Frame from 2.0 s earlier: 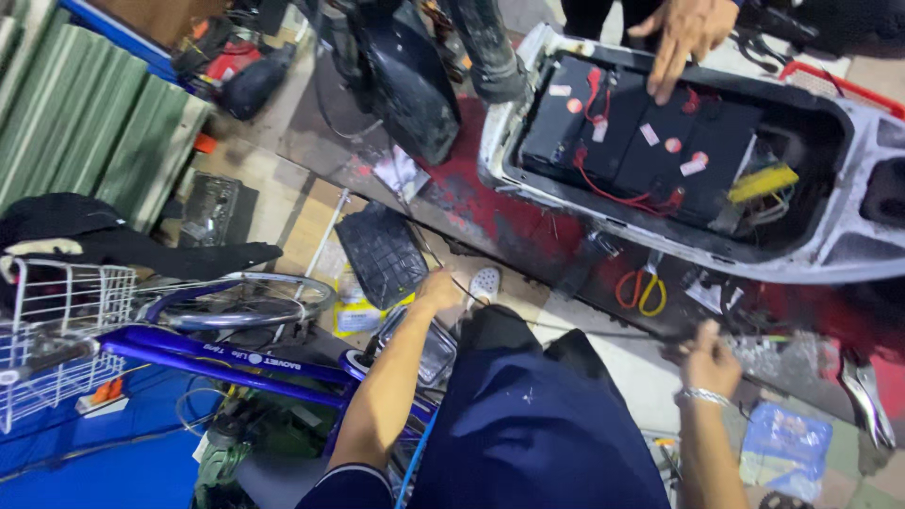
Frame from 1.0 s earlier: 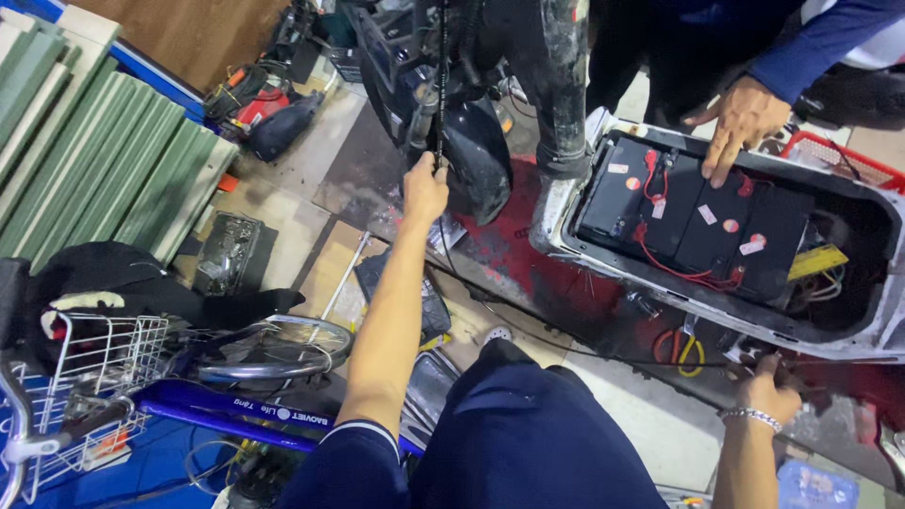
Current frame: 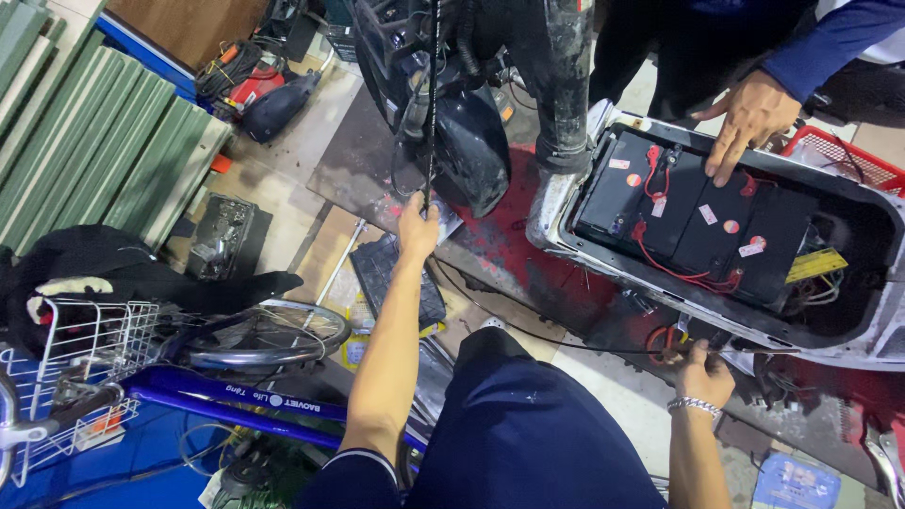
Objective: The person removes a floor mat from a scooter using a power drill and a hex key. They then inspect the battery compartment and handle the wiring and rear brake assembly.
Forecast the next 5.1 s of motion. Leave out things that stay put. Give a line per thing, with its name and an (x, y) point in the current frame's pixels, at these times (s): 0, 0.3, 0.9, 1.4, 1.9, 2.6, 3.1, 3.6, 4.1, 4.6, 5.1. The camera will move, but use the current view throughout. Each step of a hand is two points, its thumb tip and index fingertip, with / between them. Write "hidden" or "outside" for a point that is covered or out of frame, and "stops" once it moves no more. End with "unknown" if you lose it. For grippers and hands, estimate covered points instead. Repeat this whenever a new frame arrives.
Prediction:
black brake cable: (464, 293) (463, 294) (463, 296) (511, 323) (514, 328) (524, 276) (535, 336) (568, 344) (592, 343) (591, 319) (689, 316)
left hand: (434, 205)/(424, 190) (450, 204)/(431, 175) (460, 208)/(451, 195) (520, 234)/(520, 215) (516, 216)/(522, 198) (512, 214)/(510, 213) (507, 216)/(503, 217) (544, 203)/(544, 192) (546, 192)/(550, 200) (537, 198)/(537, 206) (525, 208)/(531, 209)
right hand: (702, 340)/(688, 349) (698, 345)/(685, 353) (700, 355)/(687, 363) (743, 376)/(737, 381) (782, 429)/(779, 432) (523, 302)/(512, 298) (545, 295)/(541, 276) (567, 325)/(561, 311) (581, 311)/(578, 302) (670, 375)/(666, 370) (766, 343)/(770, 346)

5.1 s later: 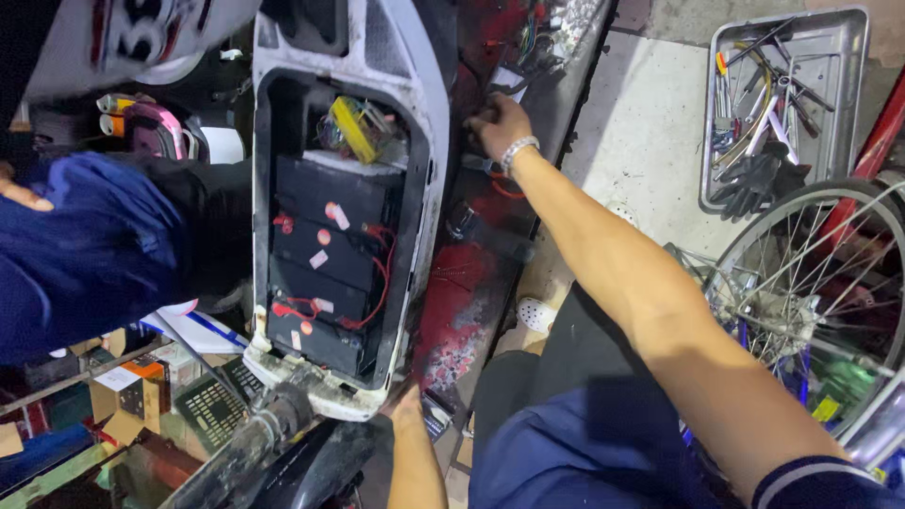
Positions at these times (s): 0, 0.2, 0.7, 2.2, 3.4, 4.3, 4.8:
black brake cable: (455, 198) (460, 100) (460, 123) (464, 167) (540, 12) outside outside
left hand: (355, 383)/(367, 355) (357, 395)/(365, 362) (454, 309)/(455, 297) (447, 257)/(444, 239) (501, 281)/(514, 266) (536, 227)/(547, 221) (570, 145)/(583, 134)
right hand: (471, 124)/(481, 106) (457, 123)/(467, 96) (456, 138)/(462, 117) (463, 137)/(462, 136) (522, 44)/(534, 41) outside (602, 32)/(587, 18)

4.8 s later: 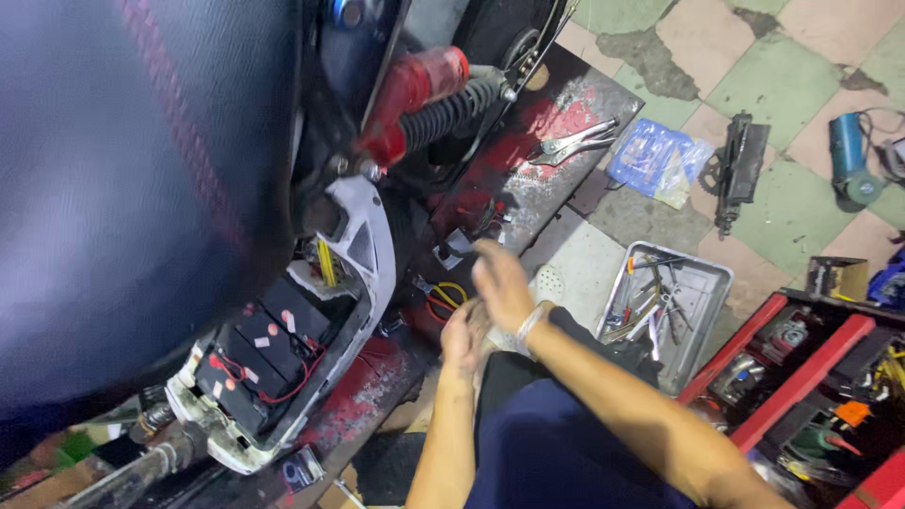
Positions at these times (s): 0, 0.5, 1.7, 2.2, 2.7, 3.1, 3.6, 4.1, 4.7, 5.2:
black brake cable: (460, 170) (460, 170) (460, 170) (505, 89) (514, 81) (542, 45) (401, 210) (311, 315) (333, 291) (339, 288)
left hand: (464, 303)/(477, 294) (465, 262)/(489, 254) (473, 225)/(484, 212) (475, 218)/(485, 203) (473, 222)/(481, 208) (477, 250)/(488, 238) (374, 369)/(374, 368) (335, 359)/(306, 371) (331, 357)/(322, 348) (329, 339)/(330, 336)
right hand: (478, 269)/(474, 253) (526, 256)/(535, 250) (517, 203)/(512, 204) (502, 96)/(501, 103) (513, 90)/(514, 79) (516, 107)/(509, 114) (479, 257)/(487, 261) (463, 330)/(469, 324) (467, 320)/(472, 314) (469, 322)/(476, 312)

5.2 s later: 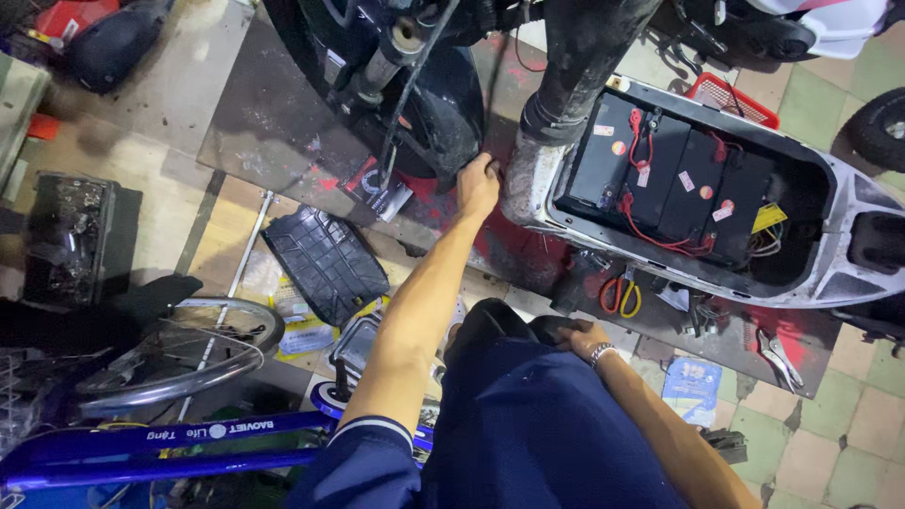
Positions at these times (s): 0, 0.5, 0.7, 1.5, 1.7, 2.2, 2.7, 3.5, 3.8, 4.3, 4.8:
black brake cable: (488, 127) (486, 131) (485, 134) (477, 144) (476, 146) (476, 161) (472, 155) (456, 170) (450, 155) (560, 231) (660, 299)
left hand: (497, 163)/(494, 160) (494, 165)/(491, 159) (493, 173)/(489, 163) (497, 176)/(498, 173) (497, 173)/(496, 173) (493, 189)/(490, 188) (488, 165)/(479, 160) (474, 180)/(468, 182) (469, 167)/(462, 168) (519, 281)/(520, 288) (632, 339)/(623, 326)
right hand: (558, 328)/(558, 326) (553, 328)/(556, 324) (554, 327)/(555, 326) (557, 330)/(557, 329) (557, 331)/(556, 330) (555, 333)/(555, 331) (555, 339)/(557, 340) (545, 334)/(549, 332) (533, 323)/(532, 321) (567, 345)/(560, 346) (605, 369)/(596, 363)

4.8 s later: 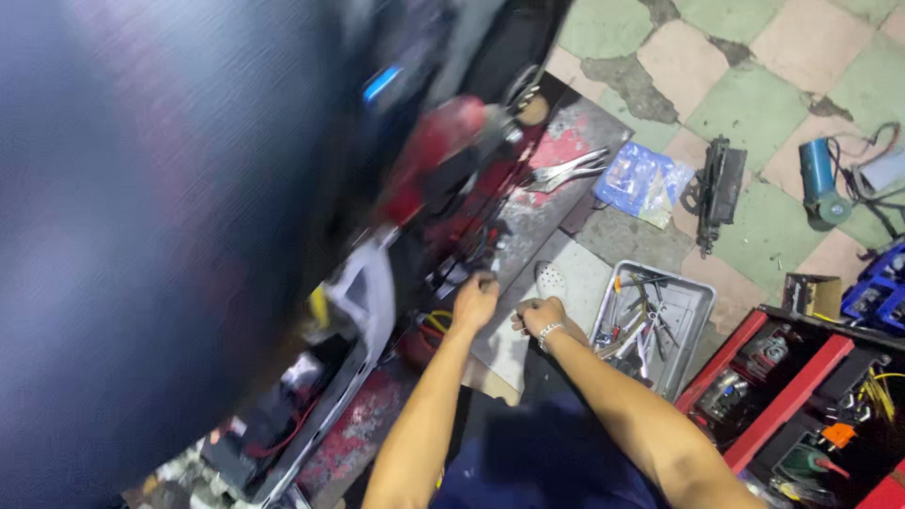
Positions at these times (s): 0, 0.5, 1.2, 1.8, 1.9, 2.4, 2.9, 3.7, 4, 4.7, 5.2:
black brake cable: (474, 226) (473, 190) (518, 150) (488, 181) (484, 182) (488, 175) (483, 162) (473, 160) (470, 158) (474, 162) (467, 169)
left hand: (492, 284)/(485, 276) (471, 199)/(463, 204) (498, 189)/(493, 196) (485, 192)/(478, 206) (482, 193)/(476, 210) (486, 186)/(484, 204) (483, 171)/(475, 186) (471, 182)/(458, 193) (460, 184)/(442, 191) (467, 185)/(451, 185) (468, 180)/(449, 182)
right hand: (521, 307)/(515, 308) (542, 209)/(535, 211) (526, 93)/(514, 116) (491, 156)/(491, 159) (488, 159)/(487, 163) (488, 152)/(487, 154) (492, 140)/(490, 136) (497, 119)/(495, 118) (498, 116)/(496, 112) (499, 118)/(497, 113) (543, 93)/(542, 58)

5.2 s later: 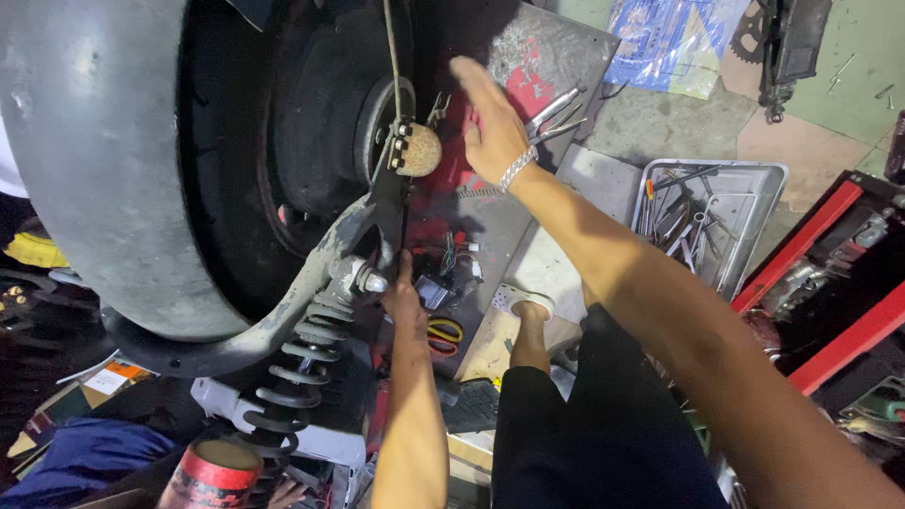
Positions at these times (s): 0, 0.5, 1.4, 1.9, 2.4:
black brake cable: (404, 233) (404, 235) (414, 213) (400, 261) (373, 287)
left hand: (407, 255)/(390, 247) (406, 256)/(392, 247) (416, 252)/(404, 243) (399, 287)/(385, 279) (373, 304)/(368, 298)
right hand: (474, 128)/(456, 75) (469, 159)/(440, 105) (436, 147)/(434, 136) (445, 130)/(442, 122) (409, 233)/(411, 236)

